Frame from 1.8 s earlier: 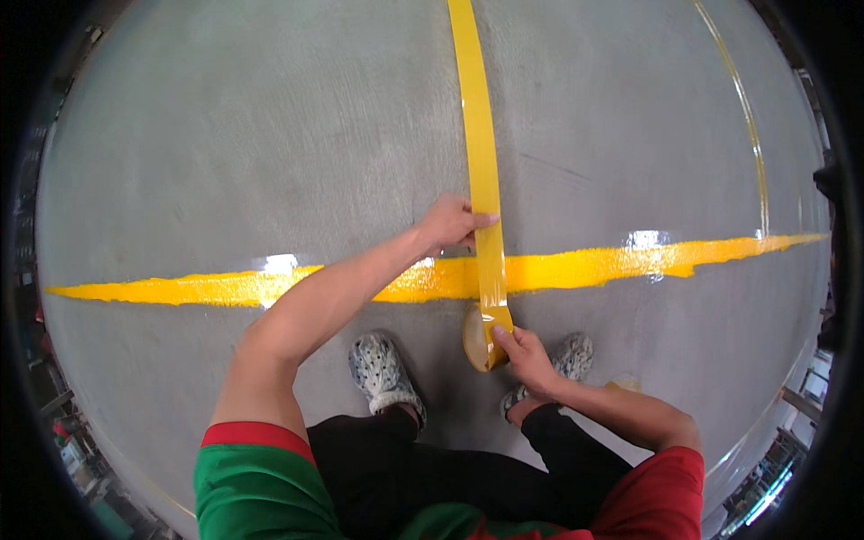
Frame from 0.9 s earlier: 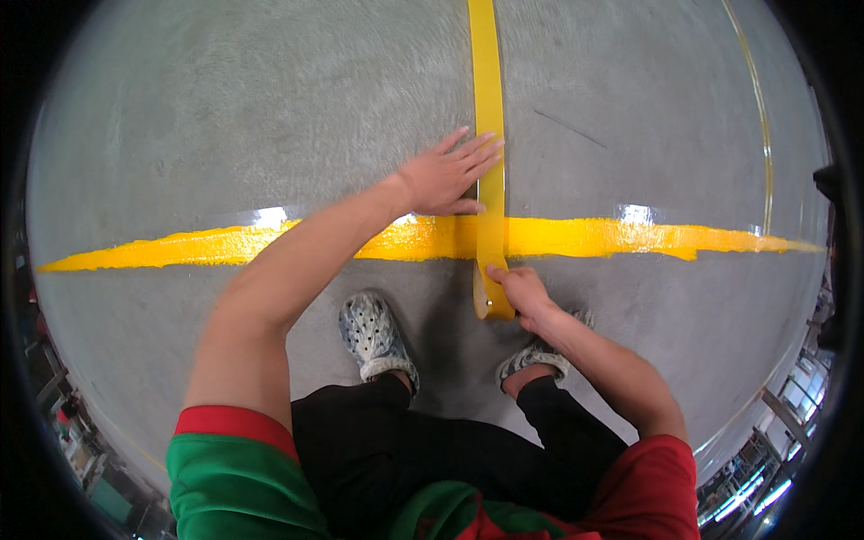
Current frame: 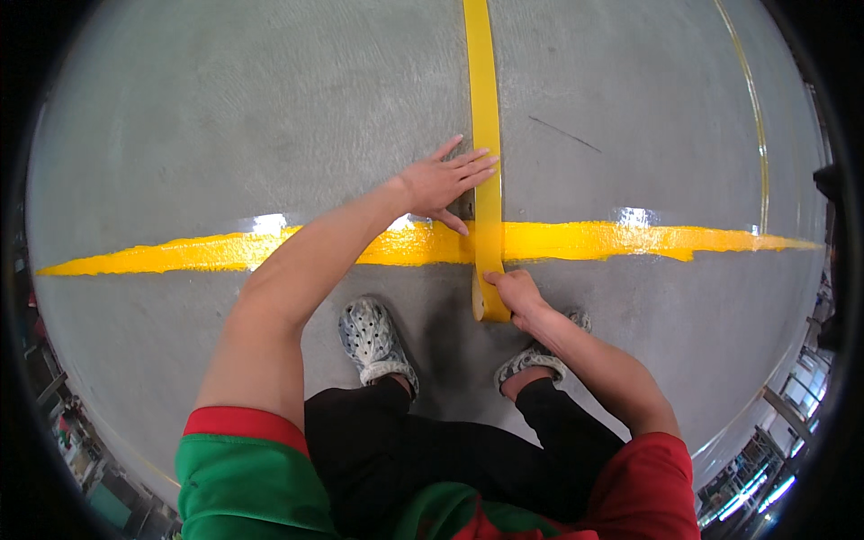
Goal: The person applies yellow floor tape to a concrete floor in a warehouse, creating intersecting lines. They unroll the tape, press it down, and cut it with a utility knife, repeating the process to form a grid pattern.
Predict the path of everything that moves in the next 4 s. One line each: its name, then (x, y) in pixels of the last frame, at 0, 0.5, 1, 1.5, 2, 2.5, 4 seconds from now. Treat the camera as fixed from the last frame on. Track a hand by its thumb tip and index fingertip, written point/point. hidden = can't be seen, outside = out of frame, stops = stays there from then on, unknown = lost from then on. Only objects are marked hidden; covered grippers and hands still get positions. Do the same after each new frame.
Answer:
thin metal cutting tool: (566, 134) (566, 134) (566, 134) (566, 134) (566, 134) (556, 128) (508, 183)
left hand: (461, 234)/(493, 170) (451, 242)/(490, 182) (447, 255)/(490, 199) (484, 217)/(501, 182) (496, 214)/(506, 172) (476, 239)/(453, 236) (494, 254)/(486, 258)
right hand: (485, 272)/(482, 282) (483, 270)/(479, 280) (482, 270)/(478, 278) (482, 268)/(491, 291) (573, 129)/(575, 115) (571, 122)/(574, 114) (496, 201)/(498, 192)

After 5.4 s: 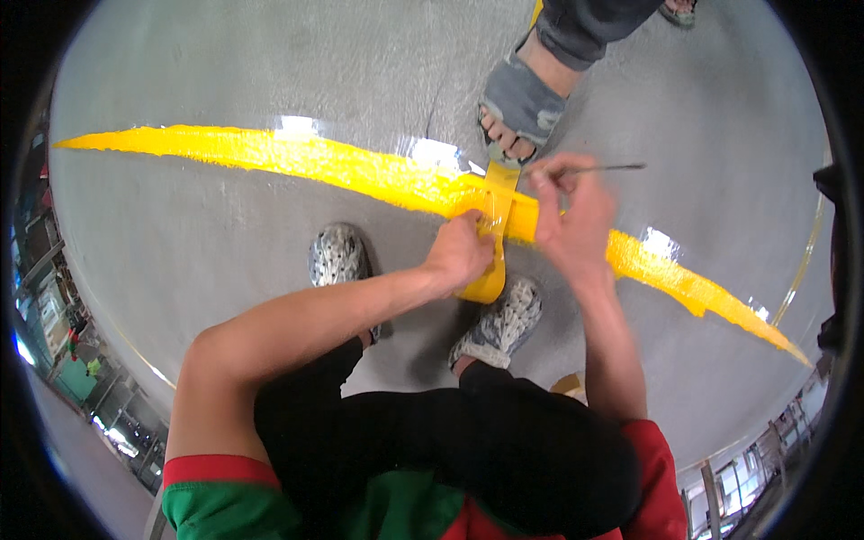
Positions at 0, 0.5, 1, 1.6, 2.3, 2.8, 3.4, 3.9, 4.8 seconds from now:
yellow tape roll: (483, 274) (484, 270) (482, 274) (467, 312) (332, 255) (359, 221) outside outside outside
thin metal cutting tool: (586, 169) (546, 175) (586, 189) (578, 179) (539, 170) hidden hidden hidden hidden
left hand: (489, 238)/(477, 221) (489, 240)/(478, 219) (488, 241)/(479, 220) (483, 288)/(476, 269) (352, 223)/(346, 201) (371, 184)/(367, 165) outside unknown
right hand: (527, 180)/(531, 170) (520, 187)/(524, 177) (534, 194)/(537, 185) (545, 189)/(548, 182) (561, 212)/(545, 170) (545, 236)/(529, 196) (612, 297)/(624, 281) (560, 43)/outside (546, 326)/(554, 317)

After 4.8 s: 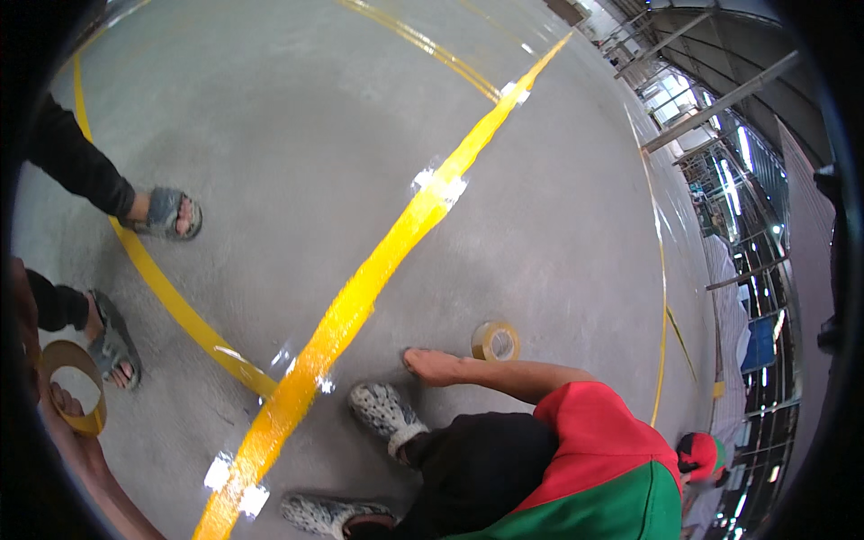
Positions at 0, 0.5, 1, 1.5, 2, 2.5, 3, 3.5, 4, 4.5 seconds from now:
yellow tape roll: (72, 387) (64, 383) (56, 378) (45, 371) hidden hidden (37, 336) hidden (84, 340) (53, 311)
thin metal cutting tool: hidden (75, 238) (64, 266) (55, 295) (49, 325) hidden (57, 359) (51, 353) (119, 377) (88, 353)
right hand: (416, 371)/(410, 363) (73, 339)/(61, 324) (110, 384)/(94, 380) (96, 356)/(85, 351) (62, 299)/(58, 294) (39, 301)/(37, 294) (59, 322)/(55, 318) (54, 314)/(53, 308) (129, 343)/(123, 339) (103, 315)/(97, 312)

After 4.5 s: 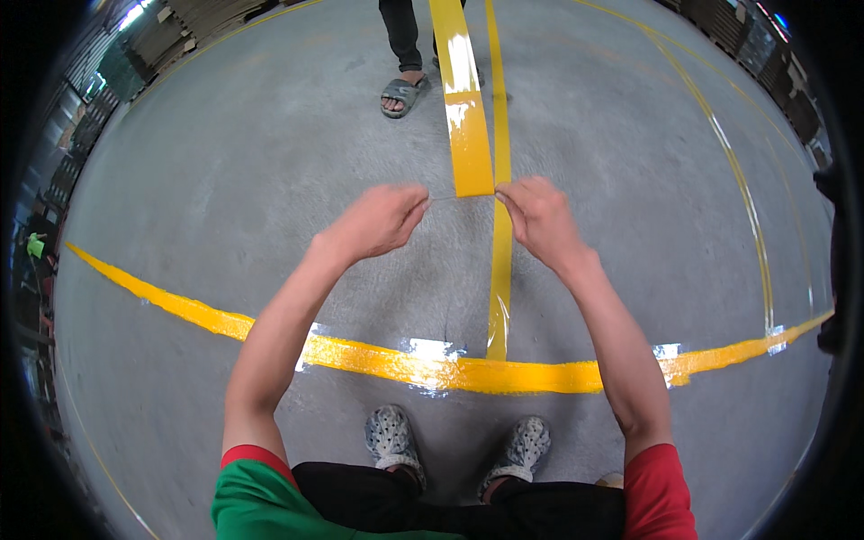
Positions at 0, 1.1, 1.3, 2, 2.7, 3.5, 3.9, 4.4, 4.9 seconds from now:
yellow tape roll: (468, 146) (471, 134) (470, 134) (471, 137) (475, 144) (476, 143) (480, 150) (486, 151) (472, 161)
thin metal cutting tool: (463, 197) (465, 177) (464, 176) (465, 179) (469, 188) (468, 185) (471, 189) (476, 191) (466, 202)
left hand: (426, 205)/(410, 207) (428, 184)/(411, 186) unknown
right hand: (507, 200)/(503, 193) (505, 179)/(504, 175) (505, 179)/(503, 176) (505, 181)/(502, 177) (507, 189)/(506, 185) (505, 187)/(504, 180) (511, 195)/(508, 189) (516, 195)/(514, 191) (506, 206)/(505, 201)

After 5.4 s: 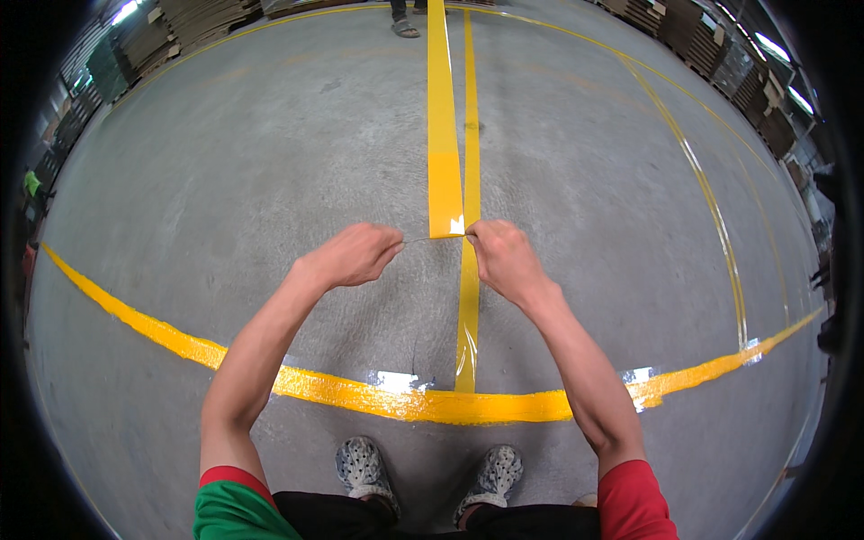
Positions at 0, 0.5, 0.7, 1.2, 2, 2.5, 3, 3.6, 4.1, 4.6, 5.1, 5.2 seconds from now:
yellow tape roll: (445, 196) (459, 207) (458, 238) (457, 240) (464, 238) (467, 264) (465, 310) (476, 300) (451, 364) (456, 360) (436, 327) (440, 325)
thin metal cutting tool: (436, 239) (451, 250) (451, 279) (449, 285) (454, 279) (457, 307) (453, 351) (490, 342) (467, 385) (473, 334) (525, 326) (532, 325)
left hand: (399, 249)/(383, 248) (410, 259)/(395, 256) (410, 284)/(396, 283) (410, 292)/(395, 289) (414, 288)/(400, 285) (418, 315)/(407, 312) (418, 354)/(406, 351) (474, 272)/(479, 271) (446, 395)/(456, 396) (461, 384)/(447, 358) (439, 353)/(438, 346) (441, 351)/(444, 351)
right hand: (475, 240)/(475, 237) (484, 255)/(488, 244) (482, 281)/(485, 267) (482, 288)/(486, 280) (488, 283)/(490, 278) (489, 311)/(492, 304) (487, 354)/(490, 346) (497, 347)/(499, 345) (470, 389)/(470, 382) (487, 340)/(483, 337) (549, 347)/(551, 344) (549, 336)/(551, 330)

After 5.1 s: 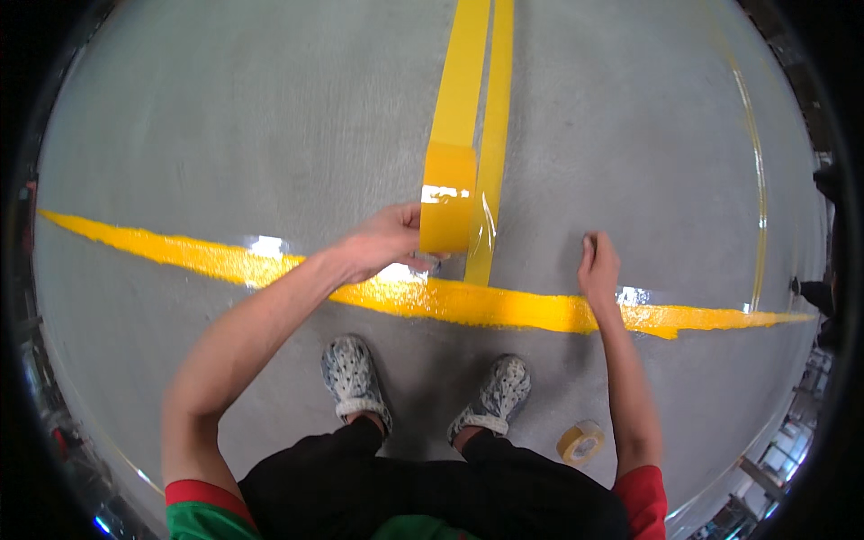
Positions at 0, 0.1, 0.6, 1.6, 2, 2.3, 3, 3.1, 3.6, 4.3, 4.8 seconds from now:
yellow tape roll: (448, 200) (455, 198) (512, 190) (480, 209) (459, 274) (479, 242) (441, 327) (438, 326) (435, 312) stops
left hand: (450, 238)/(450, 225) (453, 236)/(458, 234) (469, 230)/(463, 245) (476, 154)/(472, 161) (467, 161)/(464, 167) (484, 144)/(480, 145) (463, 161)/(450, 160) (459, 179)/(441, 171) (449, 267)/(446, 268) stops
right hand: (585, 244)/(586, 240) (584, 229)/(587, 222) (498, 170)/(494, 162) (483, 197)/(476, 187) (457, 307)/(448, 298) (462, 228)/(458, 210) (435, 360)/(426, 361) (431, 358)/(422, 357) (430, 330)/(421, 326) (432, 319)/(426, 319) (431, 319)/(427, 323)

